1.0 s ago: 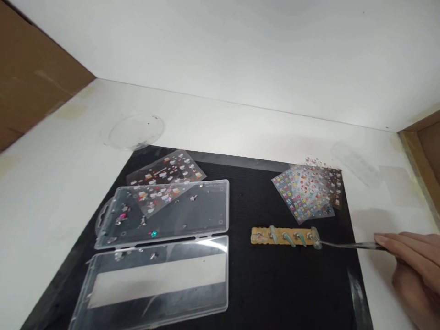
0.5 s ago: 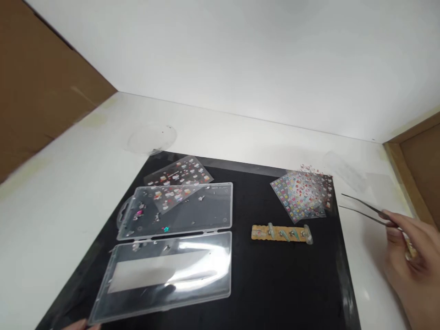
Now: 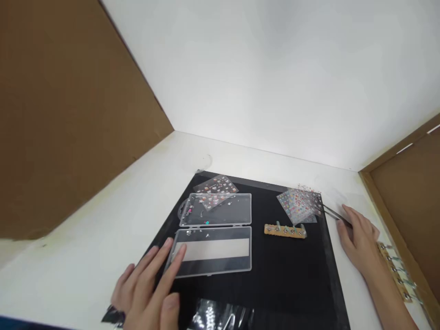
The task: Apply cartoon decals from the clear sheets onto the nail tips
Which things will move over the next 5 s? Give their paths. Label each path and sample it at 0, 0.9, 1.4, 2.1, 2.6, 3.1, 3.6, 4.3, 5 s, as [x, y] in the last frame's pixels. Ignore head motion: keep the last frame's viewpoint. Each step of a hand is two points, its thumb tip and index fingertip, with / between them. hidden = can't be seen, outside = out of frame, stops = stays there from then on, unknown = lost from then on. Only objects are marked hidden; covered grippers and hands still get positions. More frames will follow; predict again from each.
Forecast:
clear sheet of white and red cartoon decals: [216, 191] [216, 191] [216, 195] [216, 195] [214, 194] [213, 194] [225, 225] [229, 235] [230, 221]
left hand: [173, 282]/[180, 247] [201, 174]/[209, 165] [216, 186]/[214, 183] [215, 190]/[221, 175] [215, 204]/[219, 189] [218, 202]/[222, 179] [227, 243]/[243, 189] [220, 249]/[229, 230] [228, 251]/[232, 219]
right hand: [340, 222]/[341, 206] [339, 224]/[344, 205] [343, 227]/[343, 222] [349, 223]/[349, 219] [340, 220]/[348, 215] [343, 222]/[348, 214] [261, 222]/[265, 193] [261, 249]/[257, 221] [252, 243]/[244, 229]

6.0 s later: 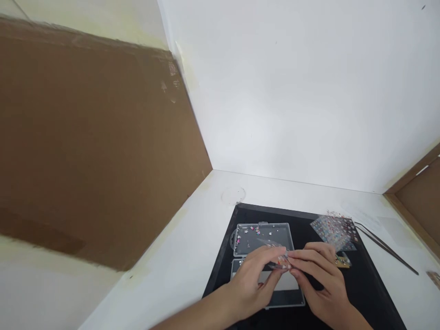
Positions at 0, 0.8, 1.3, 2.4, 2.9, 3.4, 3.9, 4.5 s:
clear sheet of white and red cartoon decals: [281, 258] [283, 262] [285, 249] [289, 254] [299, 281] [296, 286] [283, 283] [287, 287]
left hand: [282, 270]/[286, 252] [276, 268]/[291, 262] [280, 274]/[281, 251] [280, 262]/[279, 231] [290, 281]/[284, 260] [289, 279]/[289, 273] [286, 275]/[289, 269] [282, 283]/[288, 274]
right hand: [296, 262]/[288, 264] [291, 266]/[288, 271] [299, 264]/[292, 266] [291, 267]/[288, 247] [305, 285]/[297, 269] [303, 288]/[294, 274] [291, 274]/[292, 275] [292, 279]/[292, 281]

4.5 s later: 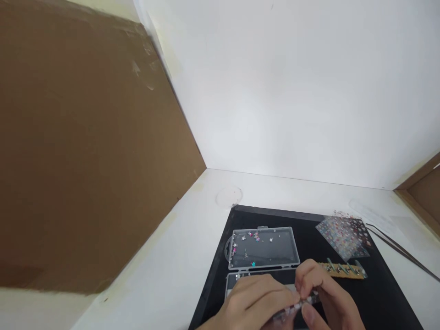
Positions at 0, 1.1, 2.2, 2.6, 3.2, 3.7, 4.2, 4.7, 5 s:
clear sheet of white and red cartoon decals: [294, 307] [264, 224] [253, 213] stops
tiny cartoon decal: hidden hidden hidden hidden hidden [341, 322] [348, 309] [339, 297] [335, 298]
left hand: [290, 312]/[297, 299] [260, 233]/[263, 221] [269, 241]/[274, 233] [268, 242]/[273, 232] [276, 252]/[283, 246] [330, 318]/[341, 314] [336, 310]/[348, 305] [330, 298]/[340, 297] [325, 297]/[333, 292]
right hand: [302, 304]/[303, 307] [322, 266]/[315, 262] [293, 245]/[283, 242] [291, 244]/[282, 246] [307, 260]/[304, 265] [350, 323]/[338, 316] [359, 308]/[346, 302] [352, 294]/[336, 297] [347, 287]/[333, 287]

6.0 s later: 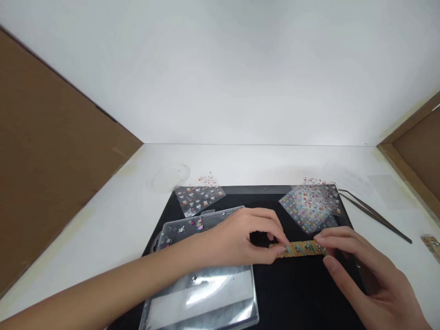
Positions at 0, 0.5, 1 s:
left hand: [281, 251]/[290, 251] [283, 248]/[290, 250] [283, 249]/[296, 241]
right hand: [325, 256]/[317, 247] [321, 254]/[311, 242] [321, 248]/[312, 239]

